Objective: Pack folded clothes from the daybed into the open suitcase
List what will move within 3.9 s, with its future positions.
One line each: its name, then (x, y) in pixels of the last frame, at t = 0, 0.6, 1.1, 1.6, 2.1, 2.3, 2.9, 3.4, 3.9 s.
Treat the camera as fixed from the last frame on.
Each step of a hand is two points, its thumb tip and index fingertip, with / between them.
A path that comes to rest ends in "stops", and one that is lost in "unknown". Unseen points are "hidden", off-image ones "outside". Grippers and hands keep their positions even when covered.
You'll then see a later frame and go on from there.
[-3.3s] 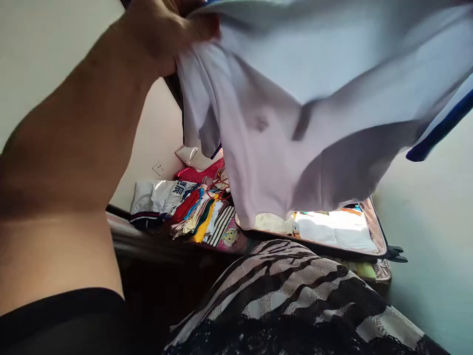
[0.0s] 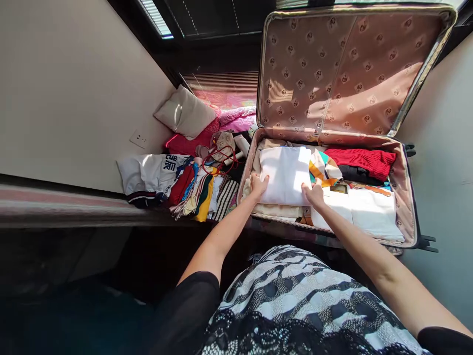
white shirt with blue trim: (285, 176) (285, 177) (285, 177) (291, 190) (282, 158) (285, 158) (281, 160) stops
left hand: (269, 177)/(260, 175) (276, 178)/(269, 180) (270, 169)/(267, 170) (265, 183)/(265, 178) (263, 157)/(261, 153) (273, 159)/(269, 145) (283, 168)/(279, 155) (228, 173)/(223, 164) (166, 181)/(164, 179)

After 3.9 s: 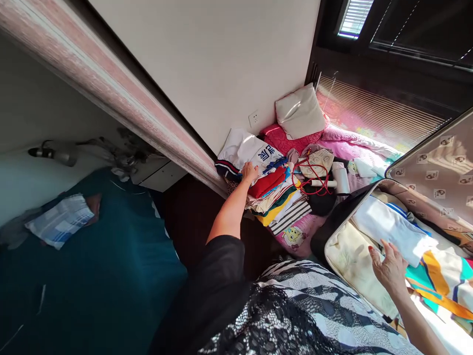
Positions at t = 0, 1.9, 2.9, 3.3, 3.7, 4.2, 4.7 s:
white shirt with blue lettering: (260, 157) (423, 297) (428, 332) (435, 322) stops
plain red folded garment: (268, 182) (268, 182) (268, 182) (268, 182) (265, 177) (267, 172) (276, 189)
left hand: (256, 167)/(253, 163) (442, 322)/(418, 298) (394, 327)/(417, 338) (355, 252)/(359, 241) (269, 195)/(260, 179) (260, 182)/(259, 178) (271, 198)/(273, 195)
right hand: (370, 247)/(376, 240) (470, 325)/(462, 308) outside/(445, 341) (441, 348)/(435, 314) (380, 279)/(377, 268) (290, 213)/(291, 208) (273, 193)/(279, 191)

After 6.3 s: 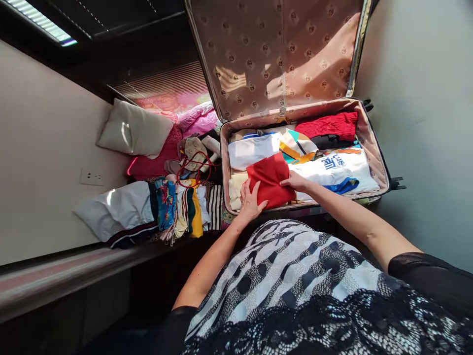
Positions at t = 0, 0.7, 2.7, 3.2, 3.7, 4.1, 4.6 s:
plain red folded garment: (271, 180) (344, 172) hidden hidden (342, 174) stops
turquoise floral garment: (166, 203) (166, 203) hidden (141, 208) (161, 194) (263, 171) (343, 136)
left hand: (264, 201)/(259, 183) (321, 197)/(330, 192) unknown
right hand: (279, 186)/(277, 178) (357, 173)/(366, 157) unknown

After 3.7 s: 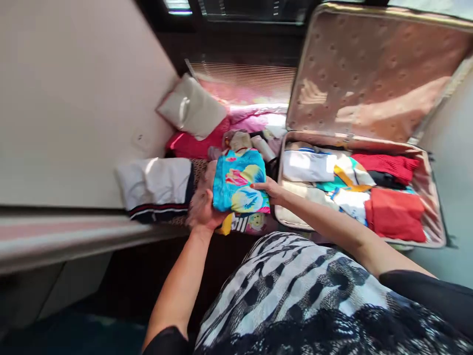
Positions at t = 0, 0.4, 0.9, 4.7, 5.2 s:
turquoise floral garment: (241, 181) (348, 191) (404, 179) hidden hidden
dusty pink folded garment: (202, 187) (202, 187) (202, 187) (208, 191) (212, 192)
left hand: (230, 188)/(238, 184) (328, 200)/(323, 181) (380, 203)/(373, 197) (202, 218)/(203, 216) (202, 219)/(201, 217)
right hand: (251, 185)/(247, 179) (359, 197)/(346, 183) (407, 194)/(425, 183) (212, 172)/(213, 167) (258, 150)/(263, 143)

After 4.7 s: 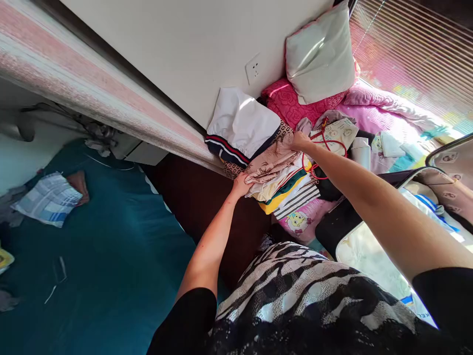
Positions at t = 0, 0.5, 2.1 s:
white hair dryer with red cord: (360, 155) (358, 157) outside
dusty pink folded garment: (270, 161) (271, 162) (329, 205)
left hand: (252, 182)/(253, 181) (252, 183)/(251, 180) (445, 268)/(441, 264)
right hand: (288, 147)/(291, 142) (352, 156)/(363, 152) outside

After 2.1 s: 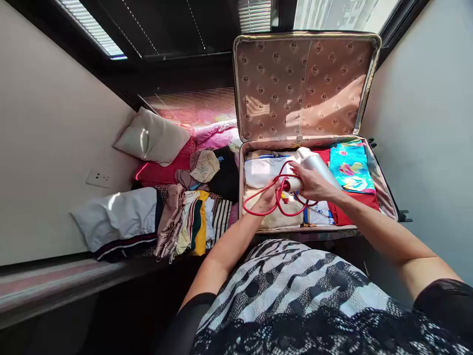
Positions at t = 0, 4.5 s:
dusty pink folded garment: (170, 219) (259, 181)
left hand: (282, 180)/(283, 179) (270, 222)/(258, 201)
right hand: (301, 191)/(286, 165) (255, 163)/(255, 151)

